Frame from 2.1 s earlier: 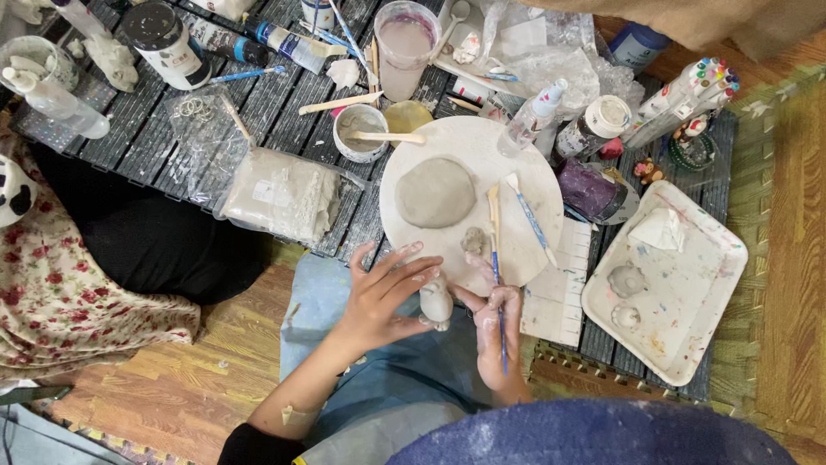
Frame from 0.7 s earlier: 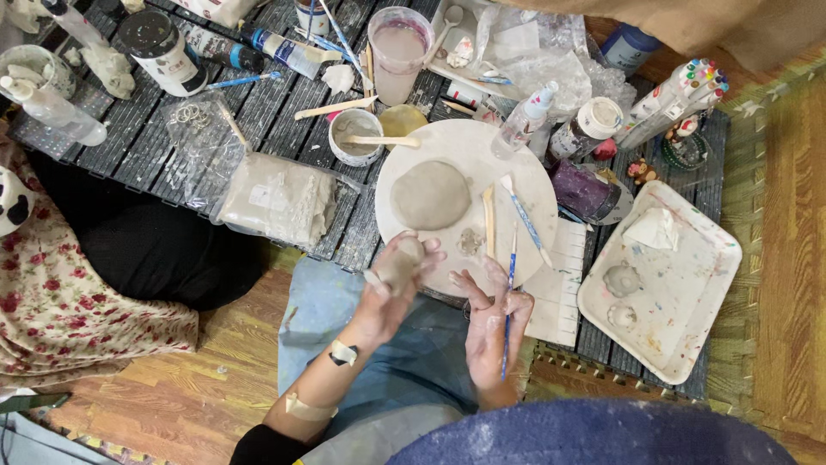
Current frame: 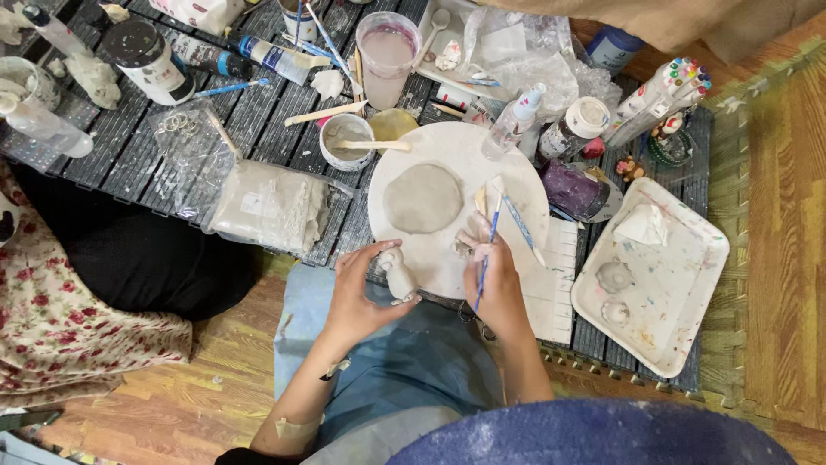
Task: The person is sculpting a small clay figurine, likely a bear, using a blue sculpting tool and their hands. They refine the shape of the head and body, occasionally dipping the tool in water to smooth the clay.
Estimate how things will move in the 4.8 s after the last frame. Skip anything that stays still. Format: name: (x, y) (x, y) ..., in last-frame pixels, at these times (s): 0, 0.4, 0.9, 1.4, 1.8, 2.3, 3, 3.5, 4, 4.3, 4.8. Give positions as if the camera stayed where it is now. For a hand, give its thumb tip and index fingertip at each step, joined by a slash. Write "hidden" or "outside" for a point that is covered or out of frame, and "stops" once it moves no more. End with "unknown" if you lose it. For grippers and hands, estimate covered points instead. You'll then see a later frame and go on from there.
small gray clay figurine: (398, 275) (399, 274) (403, 276) (407, 282) (409, 285) (413, 291) (415, 292) (414, 294) (406, 292) (394, 267) (422, 287)
thin blue sculpting tool: (487, 256) (479, 249) (479, 257) (492, 263) (476, 191) (405, 90) (407, 92) (431, 84) hidden hidden hidden
left hand: (413, 303)/(394, 244) (416, 302)/(395, 243) (417, 302)/(397, 246) (420, 310)/(405, 250) (423, 311)/(408, 254) (423, 316)/(412, 258) (425, 320)/(414, 260) (426, 320)/(414, 260) (421, 323)/(405, 261) (405, 298)/(380, 238) (430, 321)/(417, 253)
right hand: (472, 263)/(488, 223) (458, 260)/(466, 244) (455, 247)/(467, 244) (472, 257)/(474, 244) (465, 188)/(470, 174) (387, 97)/(395, 101) (391, 90)/(405, 102) (417, 76)/(429, 85) (402, 40)/outside (418, 268)/(417, 230) (439, 305)/(434, 273)

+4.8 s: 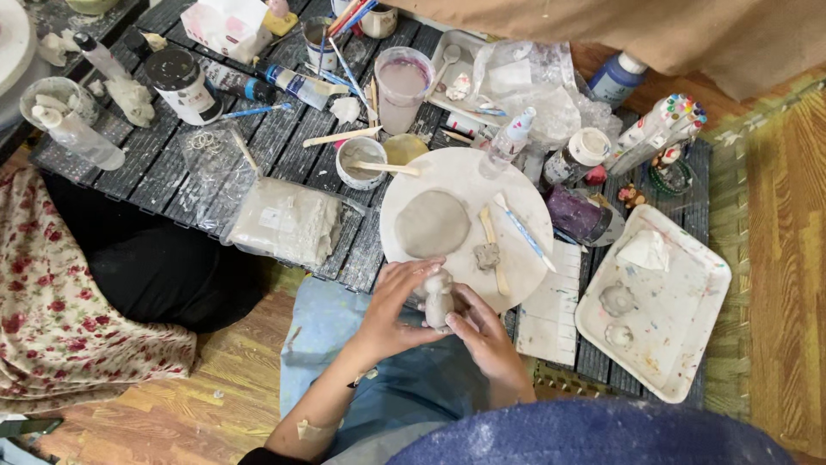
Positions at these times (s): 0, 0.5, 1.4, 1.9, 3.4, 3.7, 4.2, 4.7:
left hand: (447, 332)/(436, 265) (444, 326)/(438, 276) (456, 320)/(447, 277) (450, 311)/(442, 277) stops
right hand: (453, 319)/(448, 288) (445, 325)/(452, 286) (457, 320)/(468, 293) (452, 319)/(455, 305) (468, 316)/(461, 289) (454, 316)/(458, 288) (473, 307)/(463, 283) (477, 319)/(452, 307)

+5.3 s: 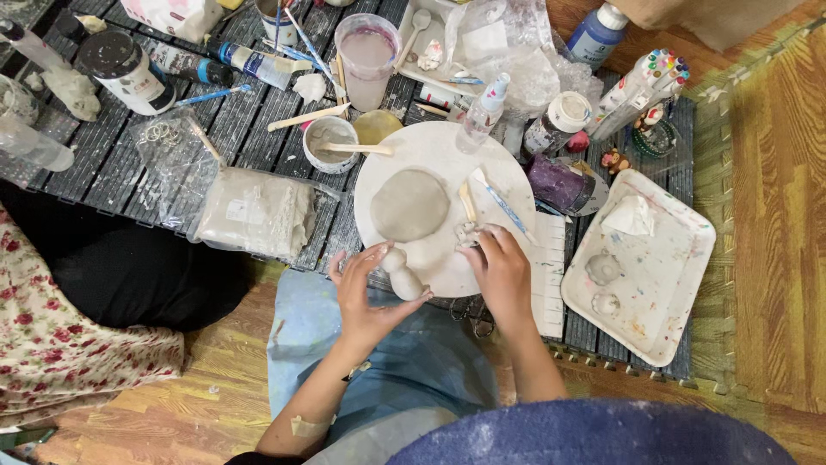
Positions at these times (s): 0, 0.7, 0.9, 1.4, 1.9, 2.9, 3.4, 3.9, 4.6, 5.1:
small gray clay figurine: (403, 275) (386, 295) (381, 301) (403, 315) (409, 303) (393, 304) (352, 298) (355, 288) (380, 295) (402, 291)
small rough lump of gray clay: (467, 234) (448, 237) (435, 235) (435, 235) (435, 235) (435, 235) (434, 233) (441, 233) (453, 240) (456, 236)
left hand: (426, 293)/(386, 253) (402, 337)/(381, 250) (359, 331)/(402, 259) (417, 364)/(405, 269) (433, 322)/(398, 277) (392, 352)/(394, 261) (306, 314)/(381, 273) (319, 310)/(376, 260) (394, 335)/(384, 255) (423, 312)/(391, 261)
right hand: (460, 247)/(474, 234) (457, 258)/(483, 227) (441, 286)/(454, 265) (432, 305)/(434, 294) (432, 323)/(421, 292) (464, 260)/(475, 235) (443, 237)/(453, 220) (438, 247)/(450, 238) (462, 248)/(475, 224) (422, 312)/(435, 273)

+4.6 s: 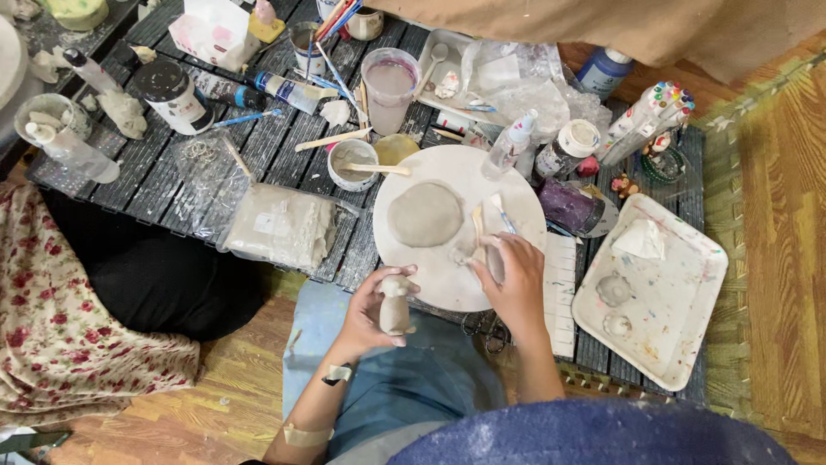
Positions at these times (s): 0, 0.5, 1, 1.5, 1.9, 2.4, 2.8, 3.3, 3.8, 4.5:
small gray clay figurine: (394, 305) (415, 301) (424, 302) (429, 293) (434, 294) (436, 303) (436, 300) (441, 295) (441, 297) (435, 302)
left hand: (406, 344)/(400, 268) (435, 324)/(406, 272) (426, 320)/(414, 276) (430, 310)/(422, 268) (432, 311)/(424, 269) (445, 316)/(427, 274) (442, 315)/(428, 275) (435, 303)/(440, 265) (449, 322)/(433, 267) (440, 332)/(430, 276)
right hand: (473, 264)/(486, 242) (434, 322)/(447, 285) (429, 320)/(438, 293) (434, 316)/(444, 298) (433, 314)/(470, 275) (448, 318)/(482, 280) (443, 315)/(463, 290) (446, 308)/(453, 284) (458, 314)/(479, 282) (437, 325)/(445, 305)

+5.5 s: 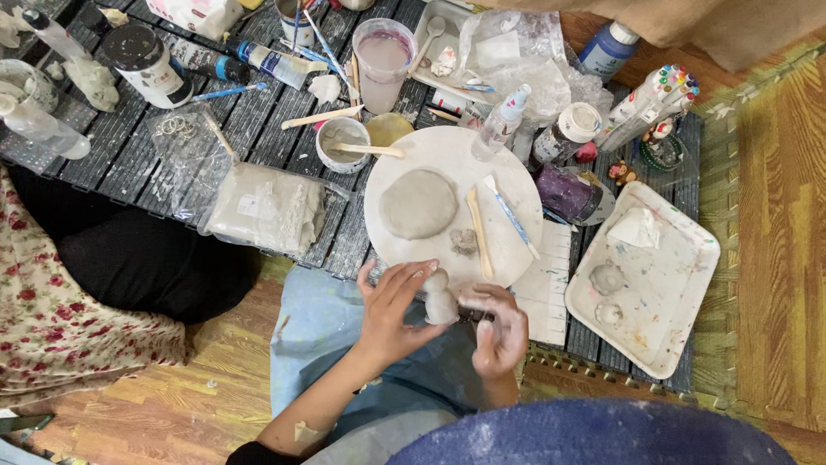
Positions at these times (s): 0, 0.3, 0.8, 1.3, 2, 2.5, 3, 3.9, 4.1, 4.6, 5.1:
small gray clay figurine: (439, 298) (436, 298) (435, 297) (439, 290) (435, 293) (434, 288) (437, 291) (424, 288) (423, 282) (414, 271) (425, 276)
small rough lump of gray clay: (463, 240) (463, 240) (463, 240) (463, 240) (463, 240) (463, 240) (463, 240) (461, 241) (460, 239) (478, 245) (482, 245)
left hand: (446, 323)/(434, 266) (448, 322)/(434, 266) (446, 321)/(433, 266) (449, 312)/(426, 262) (440, 311)/(435, 268) (436, 313)/(431, 258) (443, 306)/(435, 260) (431, 316)/(419, 262) (432, 306)/(415, 254) (430, 296)/(387, 239) (439, 298)/(410, 249)
right hand: (480, 318)/(483, 300) (458, 328)/(455, 310) (461, 309)/(469, 289) (439, 312)/(472, 272) (446, 306)/(466, 284) (459, 301)/(470, 289) (441, 301)/(450, 283) (461, 254)/(473, 238) (464, 253)/(473, 241) (469, 253)/(489, 237) (507, 255)/(521, 239)

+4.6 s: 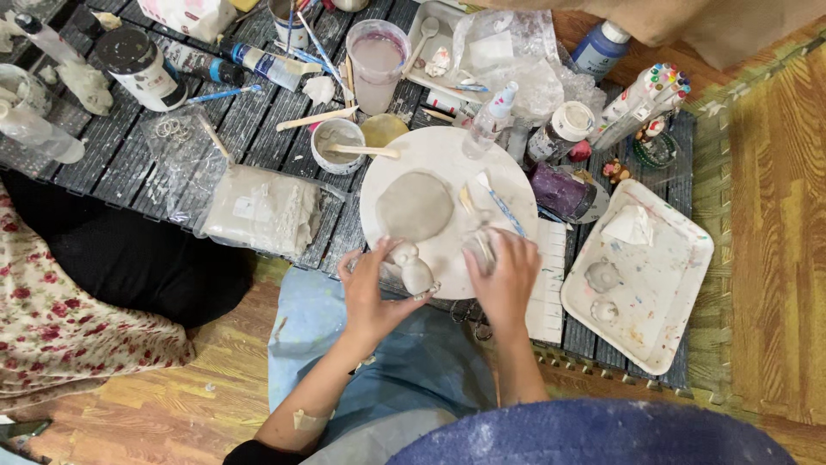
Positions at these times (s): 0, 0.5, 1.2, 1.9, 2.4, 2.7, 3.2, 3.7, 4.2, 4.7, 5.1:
small gray clay figurine: (413, 270) (423, 275) (431, 278) (414, 279) (416, 283) (417, 282) (417, 288) (431, 292) (425, 289) stops
small rough lump of gray clay: (476, 244) (480, 244) (480, 244) (484, 243) (481, 247) (482, 245) (482, 240) (494, 245) stops
left hand: (429, 295)/(386, 239) (438, 297)/(409, 248) (438, 295)/(421, 261) (435, 296)/(392, 257) (437, 298)/(397, 260) (436, 300)/(396, 261) (435, 302)/(397, 265) (451, 316)/(417, 273) (446, 306)/(413, 279) (436, 291)/(412, 274) (446, 300)/(409, 272)
right hand: (467, 253)/(487, 237) (504, 254)/(519, 238) (429, 294)/(459, 268) (473, 249)/(492, 238) (479, 261)/(497, 251) (479, 258)/(492, 252) (482, 259)/(500, 244) (437, 321)/(450, 289) (428, 320)/(440, 288) (430, 330)/(431, 304) (428, 323)/(440, 289)

